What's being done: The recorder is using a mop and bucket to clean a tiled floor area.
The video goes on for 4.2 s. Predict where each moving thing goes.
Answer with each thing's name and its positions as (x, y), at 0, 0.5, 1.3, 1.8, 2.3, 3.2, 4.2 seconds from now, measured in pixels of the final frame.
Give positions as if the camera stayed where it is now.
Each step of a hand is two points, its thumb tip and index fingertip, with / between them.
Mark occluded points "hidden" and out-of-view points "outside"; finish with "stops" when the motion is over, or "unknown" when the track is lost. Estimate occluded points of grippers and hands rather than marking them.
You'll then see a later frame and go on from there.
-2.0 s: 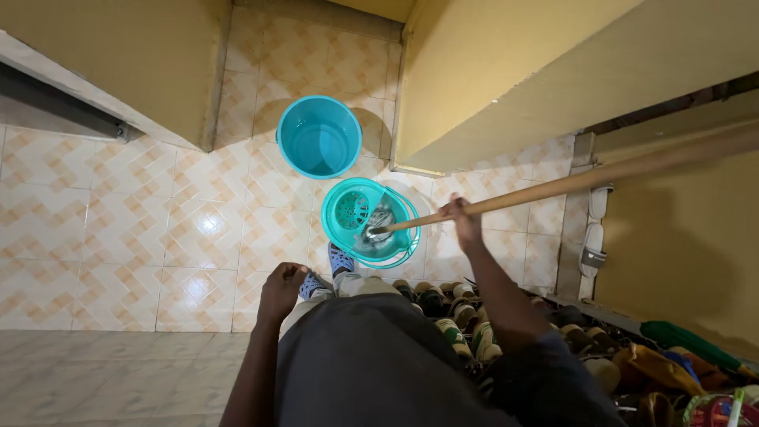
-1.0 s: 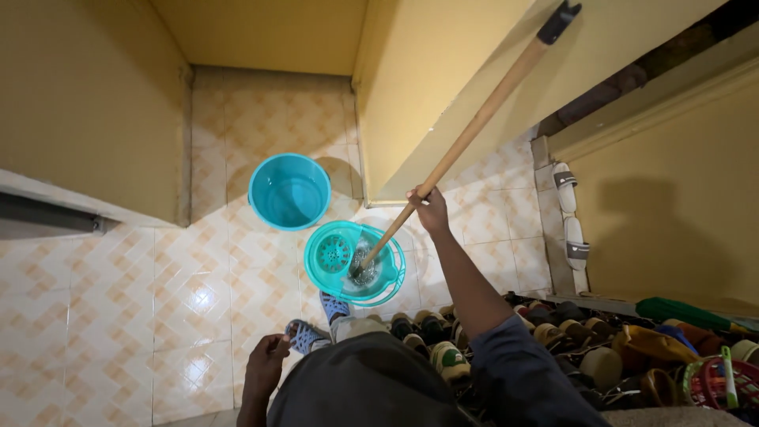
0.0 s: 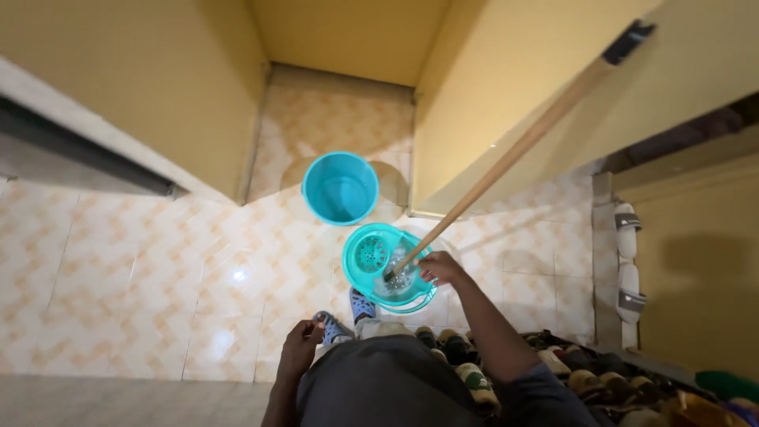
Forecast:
round blue bucket: (340, 189) (340, 189) (340, 189) (356, 181) (355, 157) (160, 226) (9, 316)
left hand: (320, 324)/(319, 326) (275, 328)/(277, 333) (276, 307)/(278, 312) unknown
right hand: (416, 261)/(421, 267) (351, 259)/(356, 266) (393, 206)/(391, 212) (396, 174)/(393, 188) (376, 164)/(380, 163) (225, 249)/(219, 242) (273, 256)/(280, 253)

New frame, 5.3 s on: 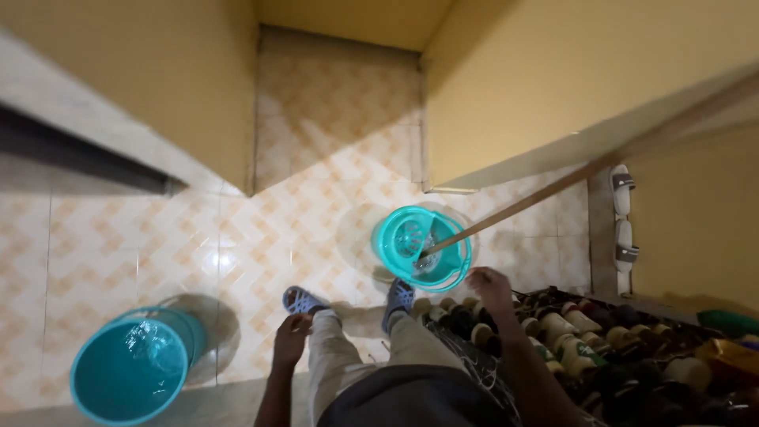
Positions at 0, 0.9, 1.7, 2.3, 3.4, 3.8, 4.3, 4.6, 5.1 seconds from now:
string mop with wooden handle: (557, 186) (668, 231) (682, 276) (671, 256) (606, 199) (569, 193) (545, 168) (596, 155) (631, 117)
teal mop bucket with wringer: (421, 247) (421, 247) (478, 203) (501, 192) (445, 218) stops
left hand: (306, 318)/(307, 314) (397, 247)/(396, 246) (424, 179)/(421, 180) (430, 185)/(426, 187) (420, 209)/(420, 209) (412, 217)/(412, 218) (414, 203)/(413, 206) (468, 214)/(461, 210) (479, 240)/(471, 243)
right hand: (478, 278)/(471, 275) (641, 205)/(634, 223) (672, 231)/(657, 254) (674, 215)/(655, 236) (572, 186)/(575, 205) (526, 191)/(536, 205) (502, 209)/(516, 217) (573, 202)/(572, 202) (592, 145)/(594, 158)

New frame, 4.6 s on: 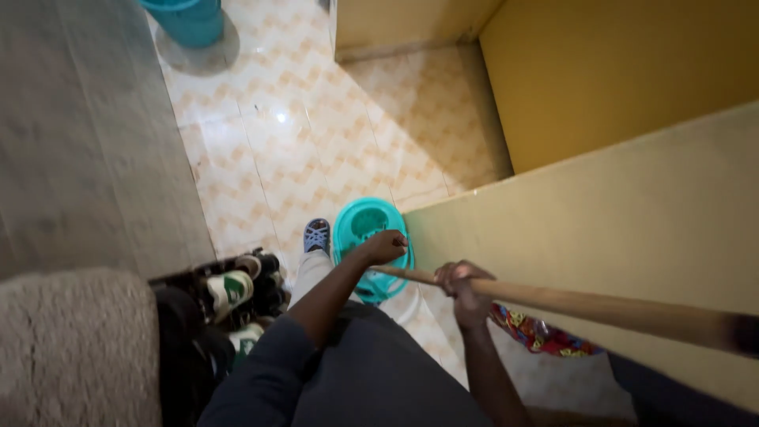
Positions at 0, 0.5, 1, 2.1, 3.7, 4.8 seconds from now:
string mop with wooden handle: (504, 291) (551, 319) (569, 338) (546, 319) (553, 312) (546, 348)
left hand: (404, 252)/(404, 246) (382, 281)/(376, 277) (362, 256)/(360, 257) (366, 285)/(364, 286) (541, 319)/(530, 305) (502, 320)/(496, 318)
right hand: (457, 275)/(457, 279) (511, 283)/(500, 298) (538, 305)/(529, 330) (489, 293)/(490, 310) unknown

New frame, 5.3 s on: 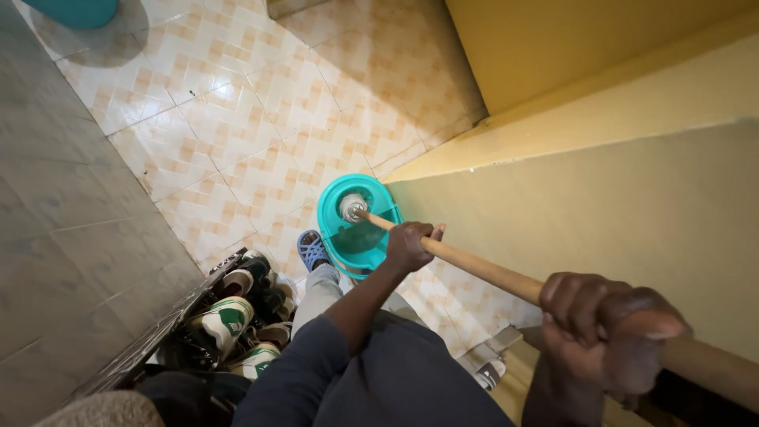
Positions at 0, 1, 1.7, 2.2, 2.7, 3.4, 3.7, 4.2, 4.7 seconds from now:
string mop with wooden handle: (468, 262) (472, 256) (459, 260) (451, 249) (364, 137) outside (121, 18) (71, 22) (154, 45)
left hand: (444, 228)/(427, 242) (457, 232)/(433, 244) (427, 244)/(425, 244) (423, 229)/(419, 230) (377, 120)/(356, 142) (180, 12)/(166, 12) (171, 45)/(158, 54) (126, 53)/(113, 64) (203, 87)/(197, 106)
right hand: (673, 323)/(613, 339) (612, 302)/(589, 305) (596, 301)/(603, 325) (576, 314)/(567, 302) (600, 181)/(603, 193) outside outside outside outside

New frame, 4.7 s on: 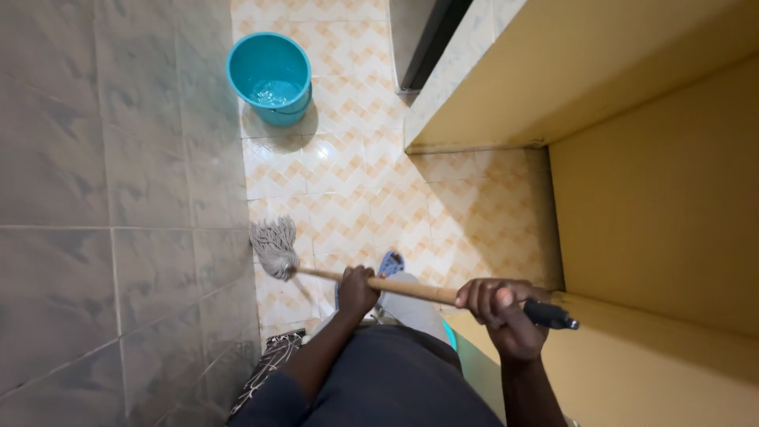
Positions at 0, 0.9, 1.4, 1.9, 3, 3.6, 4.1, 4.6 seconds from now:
string mop with wooden handle: (391, 286) (471, 266) (425, 271) (560, 283) (570, 294) (630, 247) (648, 273) (656, 302)
left hand: (385, 275)/(372, 285) (453, 254)/(436, 258) (402, 260)/(392, 261) (522, 261)/(508, 256) (529, 279)/(516, 276) (602, 257)/(606, 237) (618, 299)/(609, 281) (622, 315)/(606, 305)
right hand: (507, 295)/(502, 325) (609, 303)/(598, 324) (553, 283)/(546, 316) (727, 348)/(708, 381) outside/(754, 390) (661, 283)/(659, 295) (681, 299)/(675, 316) (706, 349)/(702, 366)

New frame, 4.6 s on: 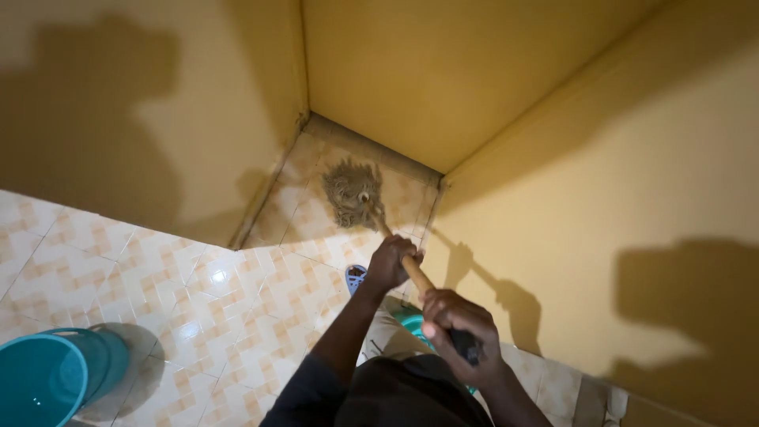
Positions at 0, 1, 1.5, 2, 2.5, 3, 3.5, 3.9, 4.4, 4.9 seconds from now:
string mop with wooden handle: (403, 256) (374, 223) (377, 277) (247, 424) outside outside outside outside outside (263, 409)
left hand: (421, 253)/(409, 259) (390, 218)/(383, 222) (402, 263)/(383, 269) (283, 384)/(276, 390) outside (286, 373)/(281, 387) (274, 378)/(271, 389) outside outside (305, 344)/(298, 355)
right hand: (424, 320)/(439, 332) (404, 278)/(409, 284) (440, 307)/(441, 321) (289, 403)/(317, 426) outside outside outside outside outside outside

